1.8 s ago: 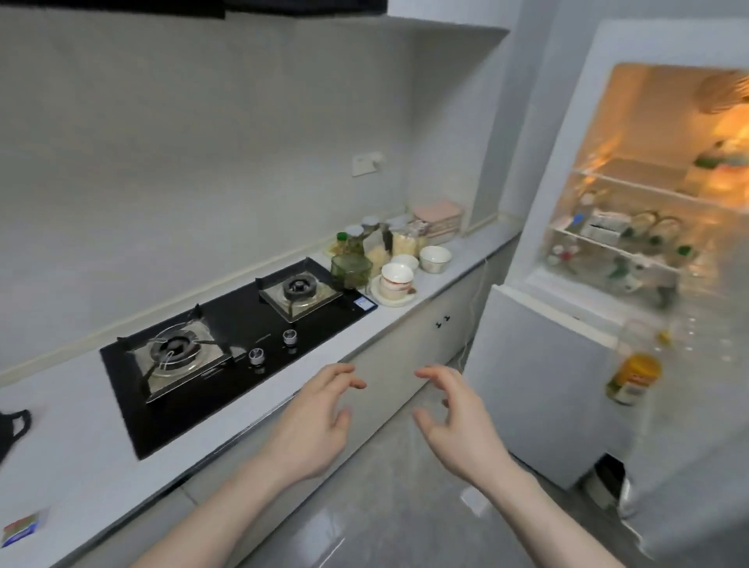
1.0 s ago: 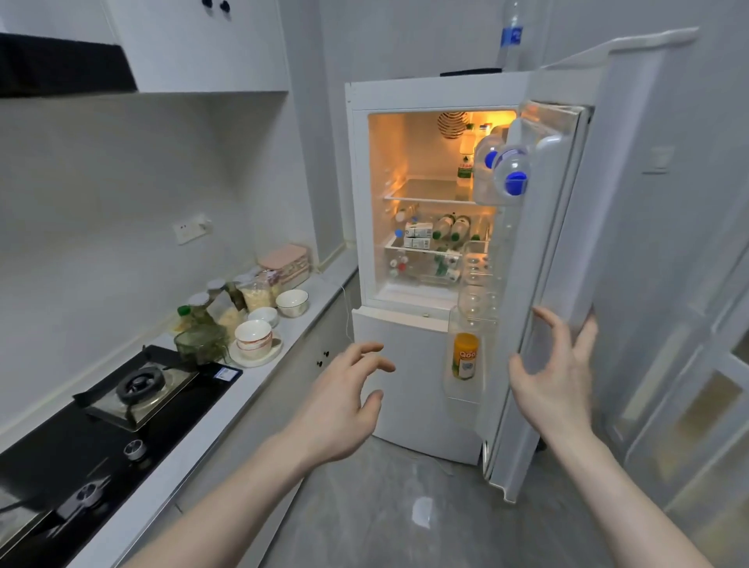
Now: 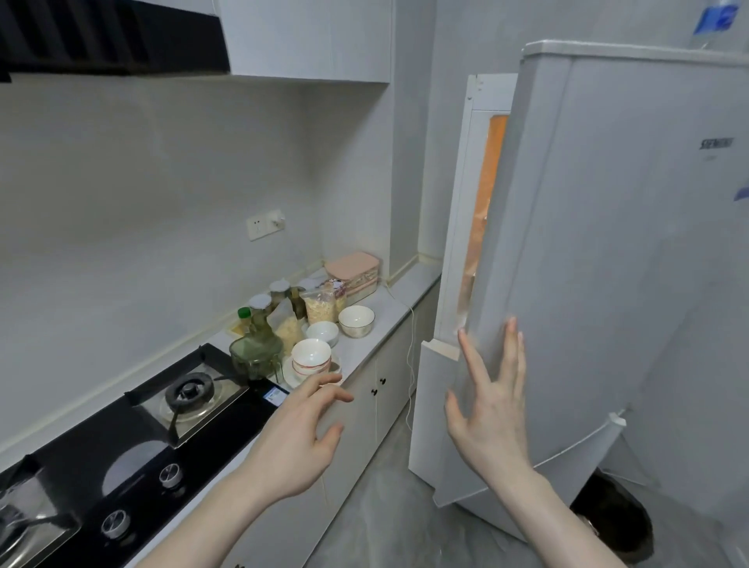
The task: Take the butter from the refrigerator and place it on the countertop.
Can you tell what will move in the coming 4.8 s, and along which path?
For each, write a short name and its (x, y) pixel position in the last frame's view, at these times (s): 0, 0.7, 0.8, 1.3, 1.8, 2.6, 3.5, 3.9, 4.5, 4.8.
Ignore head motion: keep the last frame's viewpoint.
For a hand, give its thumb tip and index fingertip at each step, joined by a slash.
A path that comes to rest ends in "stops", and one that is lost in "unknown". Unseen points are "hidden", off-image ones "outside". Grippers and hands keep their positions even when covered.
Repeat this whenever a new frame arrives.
white upper refrigerator door: (597, 269) (527, 229) (524, 225) (524, 214) (520, 211) hidden hidden hidden hidden hidden
left hand: (340, 422)/(353, 401) (323, 336)/(328, 319) (329, 326)/(334, 310) (367, 294)/(370, 278) (368, 297)/(369, 281) outside outside unknown
right hand: (454, 395)/(466, 330) (437, 311)/(439, 268) (441, 305)/(442, 263) (459, 275)/(459, 241) (457, 266)/(462, 234) (142, 486)/(99, 475) outside outside outside outside

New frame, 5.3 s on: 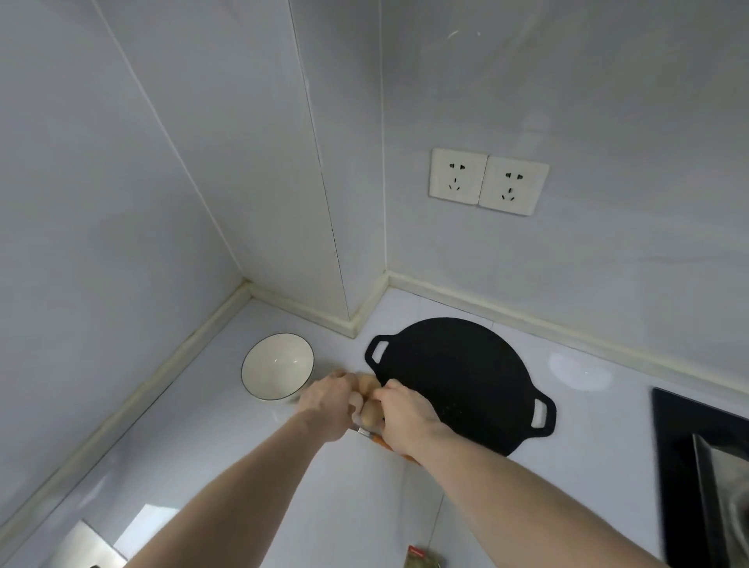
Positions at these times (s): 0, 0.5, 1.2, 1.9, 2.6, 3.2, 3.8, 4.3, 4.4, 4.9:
pale egg: (356, 402) (356, 395) (555, 361) (541, 342) (530, 350) stops
brown egg: (371, 415) (387, 410) (596, 373) (558, 348) stops
brown egg: (338, 374) (338, 374) (338, 374) (338, 374) (338, 374) (350, 402) (543, 375) (564, 371) stops
brown egg: (367, 384) (367, 384) (367, 384) (367, 384) (367, 384) (368, 399) (590, 378) (592, 372) (592, 373) (595, 378)
left hand: (347, 405)/(356, 392) (356, 402)/(356, 387) (550, 367)/(548, 350) (528, 349)/(532, 327) (364, 368)/(371, 350) (358, 408)/(351, 388) (552, 383)/(541, 354) (561, 378)/(560, 355) stops
right hand: (382, 423)/(377, 403) (389, 416)/(392, 403) (593, 376)/(600, 378) (555, 349)/(558, 348) (439, 391)/(433, 366) (372, 409)/(360, 378) (584, 385)/(586, 362) (591, 378)/(589, 359) (591, 380)/(590, 356) (596, 387)/(601, 357)

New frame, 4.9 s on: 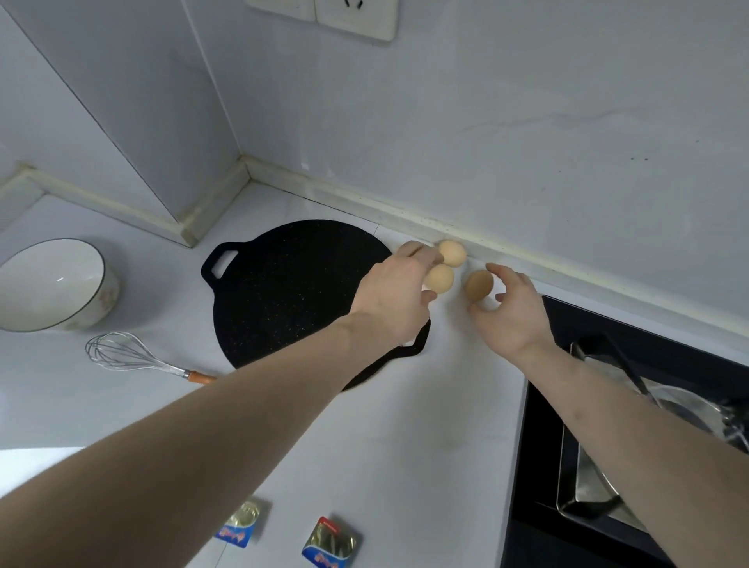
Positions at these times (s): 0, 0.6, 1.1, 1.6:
small blue and gold butter pack: (239, 523) (239, 523) (239, 520) (423, 353)
small blue and gold butter pack: (329, 543) (329, 543) (337, 546) (495, 373)
left hand: (427, 290)/(438, 258) (202, 506)/(224, 471) (228, 537)/(248, 494) (418, 364)/(420, 336)
right hand: (475, 298)/(488, 262) (325, 533)/(332, 482) outside/(328, 533) (481, 390)/(487, 363)

